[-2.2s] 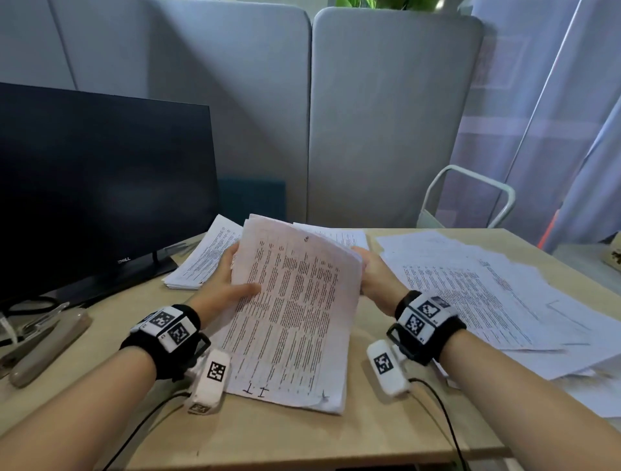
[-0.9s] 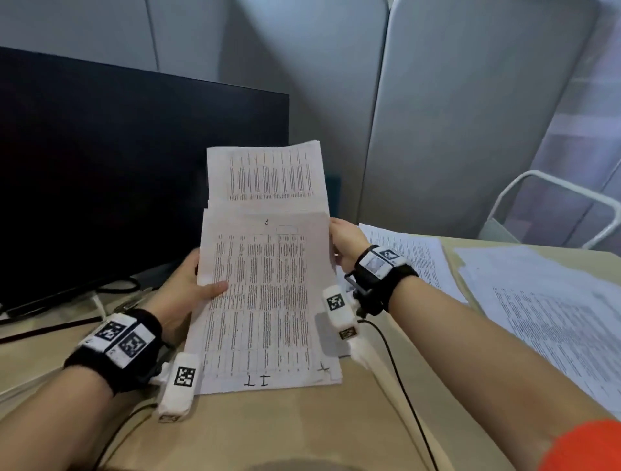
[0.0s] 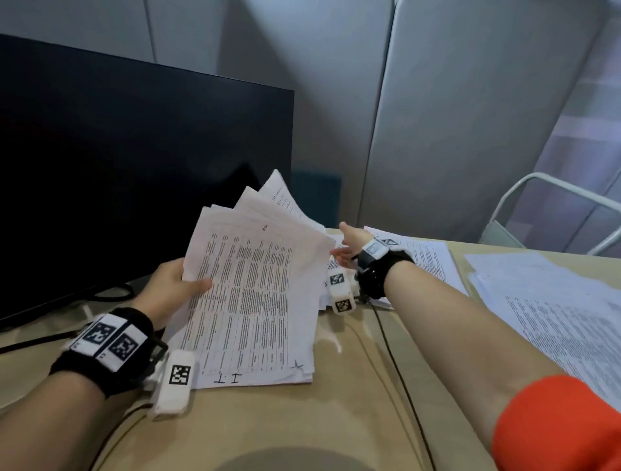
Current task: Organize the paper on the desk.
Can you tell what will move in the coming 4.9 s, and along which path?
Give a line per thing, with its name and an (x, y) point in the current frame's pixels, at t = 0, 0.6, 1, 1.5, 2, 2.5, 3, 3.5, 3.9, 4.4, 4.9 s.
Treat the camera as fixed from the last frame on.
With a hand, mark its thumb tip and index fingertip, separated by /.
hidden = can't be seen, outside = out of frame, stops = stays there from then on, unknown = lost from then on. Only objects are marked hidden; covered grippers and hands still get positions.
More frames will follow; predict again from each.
paper stack marked IT: (250, 296) (258, 289) (338, 203) (448, 235) (463, 278) (419, 228) (415, 268) (415, 275) stops
thin bunch of printed table sheets: (563, 330) (563, 330) (563, 330) (563, 330) (563, 330) (563, 330) (563, 330) (531, 356) (532, 347) (528, 323) (490, 172)
left hand: (209, 282)/(214, 266) (220, 261)/(222, 253) (301, 195)/(292, 173) (415, 221)/(411, 197) (422, 277)/(419, 288) (369, 263)/(369, 248) (374, 262)/(367, 245) (536, 313)/(512, 305) (547, 323)/(522, 313) (549, 311)/(518, 301) (503, 162)/(508, 152)
right hand: (336, 220)/(336, 240) (340, 230)/(340, 236) (382, 208)/(372, 198) (479, 236)/(472, 222) (470, 288)/(463, 275) (467, 257)/(467, 257) (460, 274)/(464, 284) outside (600, 323)/outside outside/(614, 306) (615, 215)/(573, 207)

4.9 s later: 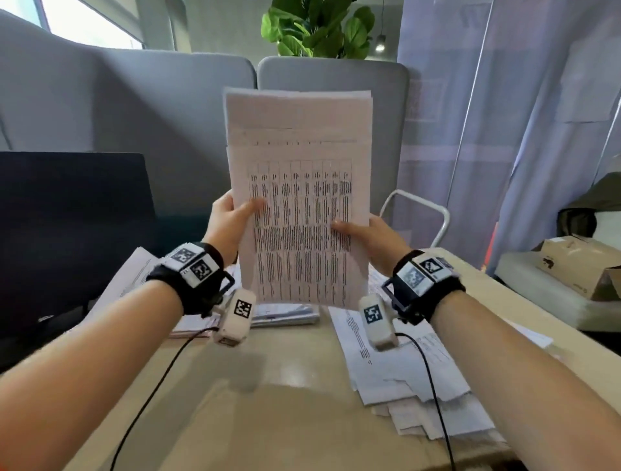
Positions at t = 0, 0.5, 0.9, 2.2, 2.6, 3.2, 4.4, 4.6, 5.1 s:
thick stack of printed pages: (126, 286) (126, 286) (126, 286) (126, 286) (126, 286) (126, 286) (165, 298) (169, 298) (172, 297)
thin bunch of printed table sheets: (301, 202) (236, 273) (219, 281) (123, 326) (78, 304) (82, 305) (196, 407) stops
left hand: (261, 200)/(263, 193) (208, 261)/(213, 250) (189, 264)/(192, 257) (77, 342)/(80, 332) (69, 361)/(67, 362) (48, 342)/(47, 352) (109, 323)/(90, 327) (114, 318)/(100, 325) (138, 315)/(124, 317)
right hand: (326, 226)/(331, 222) (289, 216)/(311, 186) (257, 224)/(259, 219) (307, 289)/(308, 294) (322, 288)/(323, 291) (212, 293)/(219, 294) (282, 342)/(272, 321) (261, 341)/(265, 320) (200, 325)/(198, 304)

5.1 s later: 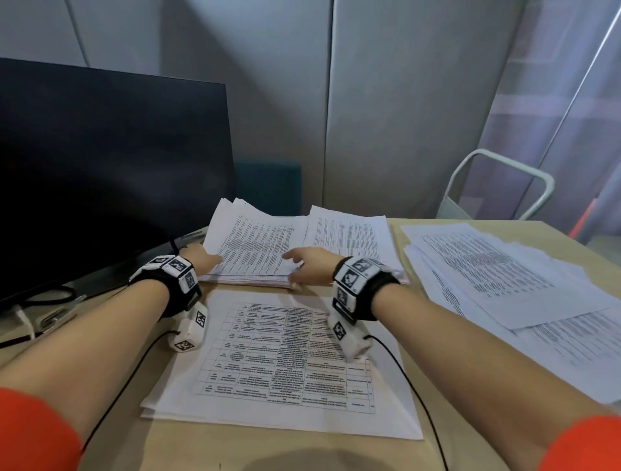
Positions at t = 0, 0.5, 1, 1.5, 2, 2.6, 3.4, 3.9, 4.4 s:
thick stack of printed pages: (254, 245) (253, 248) (251, 249) (252, 185) (228, 170) (226, 209) (254, 243) stops
left hand: (221, 259)/(206, 259) (226, 258)/(207, 254) (222, 251)/(207, 257) (204, 199)/(198, 178) (171, 164)/(167, 151) (184, 209)/(193, 205) (214, 255)/(204, 254) (325, 258)/(313, 260) (317, 272)/(307, 269)
right hand: (289, 278)/(283, 255) (290, 276)/(279, 273) (287, 297)/(286, 289) (282, 218)/(296, 224) (268, 186)/(268, 176) (254, 203)/(257, 200) (306, 238)/(307, 249) (392, 253)/(398, 257) (381, 246)/(385, 252)

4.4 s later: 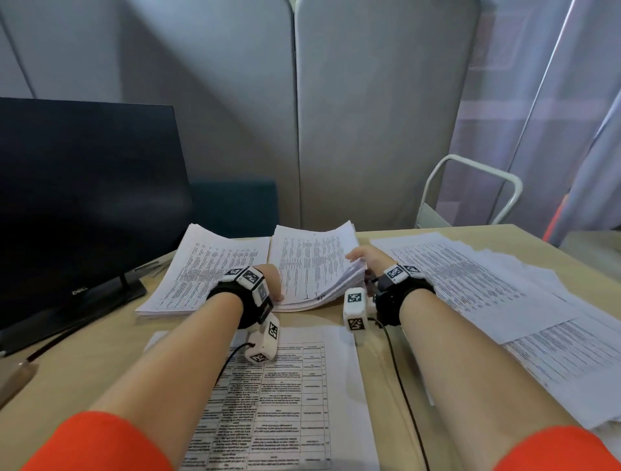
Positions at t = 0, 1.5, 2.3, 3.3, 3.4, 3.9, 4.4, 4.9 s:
paper stack marked IT: (312, 265) (315, 214) (315, 218) (317, 259) (317, 268) stops
sheaf of printed table sheets: (471, 282) (471, 282) (471, 282) (471, 282) (471, 282) (471, 282) (469, 291) (473, 268)
left hand: (280, 298)/(270, 294) (285, 224)/(288, 197) (292, 228)/(294, 227) (277, 272)/(276, 266) (284, 281)/(277, 275) (358, 402)/(382, 352) (404, 326)/(399, 307) (436, 295)/(419, 276)
right hand: (345, 264)/(351, 271) (347, 210)/(348, 197) (333, 193)/(351, 154) (358, 271)/(357, 275) (361, 279)/(361, 284) (462, 220)/(460, 225) (507, 311)/(536, 295) (528, 303)/(518, 273)

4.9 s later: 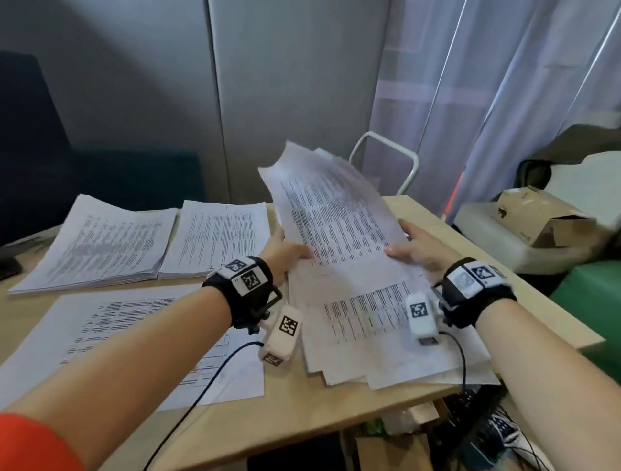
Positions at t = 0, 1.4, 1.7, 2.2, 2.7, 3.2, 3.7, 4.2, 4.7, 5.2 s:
sheaf of printed table sheets: (340, 228) (116, 195) (121, 204) (75, 198) (93, 291) (120, 353) (83, 284) (79, 296) (83, 328) (109, 355)
left hand: (313, 253)/(303, 239) (84, 111)/(41, 48) (81, 123)/(71, 80) outside outside (68, 344)/(38, 340) (5, 280)/(9, 254) (4, 303)/(23, 276) (11, 319)/(19, 304) (179, 287)/(183, 277)
right hand: (385, 256)/(380, 232) (193, 109)/(241, 58) (226, 101)/(222, 75) (226, 233)/(234, 229) (222, 286)/(235, 257) (233, 322)/(253, 301) (229, 276)/(237, 267) (216, 282)/(219, 258) (211, 291)/(213, 275) (315, 252)/(338, 254)

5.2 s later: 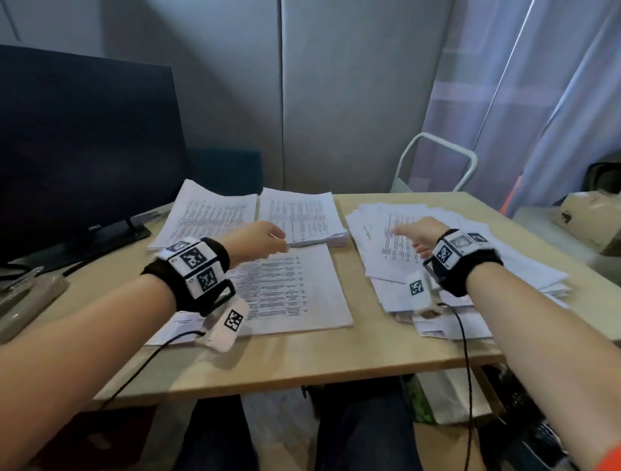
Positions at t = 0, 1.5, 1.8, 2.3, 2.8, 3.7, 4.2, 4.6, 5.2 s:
sheaf of printed table sheets: (412, 243) (439, 130) (421, 179) (437, 247) (420, 224) (441, 160) (370, 141) (319, 165) (253, 223)
left hand: (286, 246)/(285, 241) (364, 182)/(367, 169) (367, 219)/(368, 208) (398, 257)/(392, 258) (389, 229)/(357, 233) (400, 155)/(404, 147) (367, 176)/(358, 178) (235, 188)/(237, 166) (163, 219)/(165, 209)
right hand: (390, 229)/(408, 234) (433, 184)/(438, 174) (433, 229)/(434, 215) (466, 238)/(489, 250) (442, 243)/(437, 230) (456, 157)/(465, 157) (425, 205)/(421, 203) (380, 200)/(380, 187) (321, 227)/(329, 212)

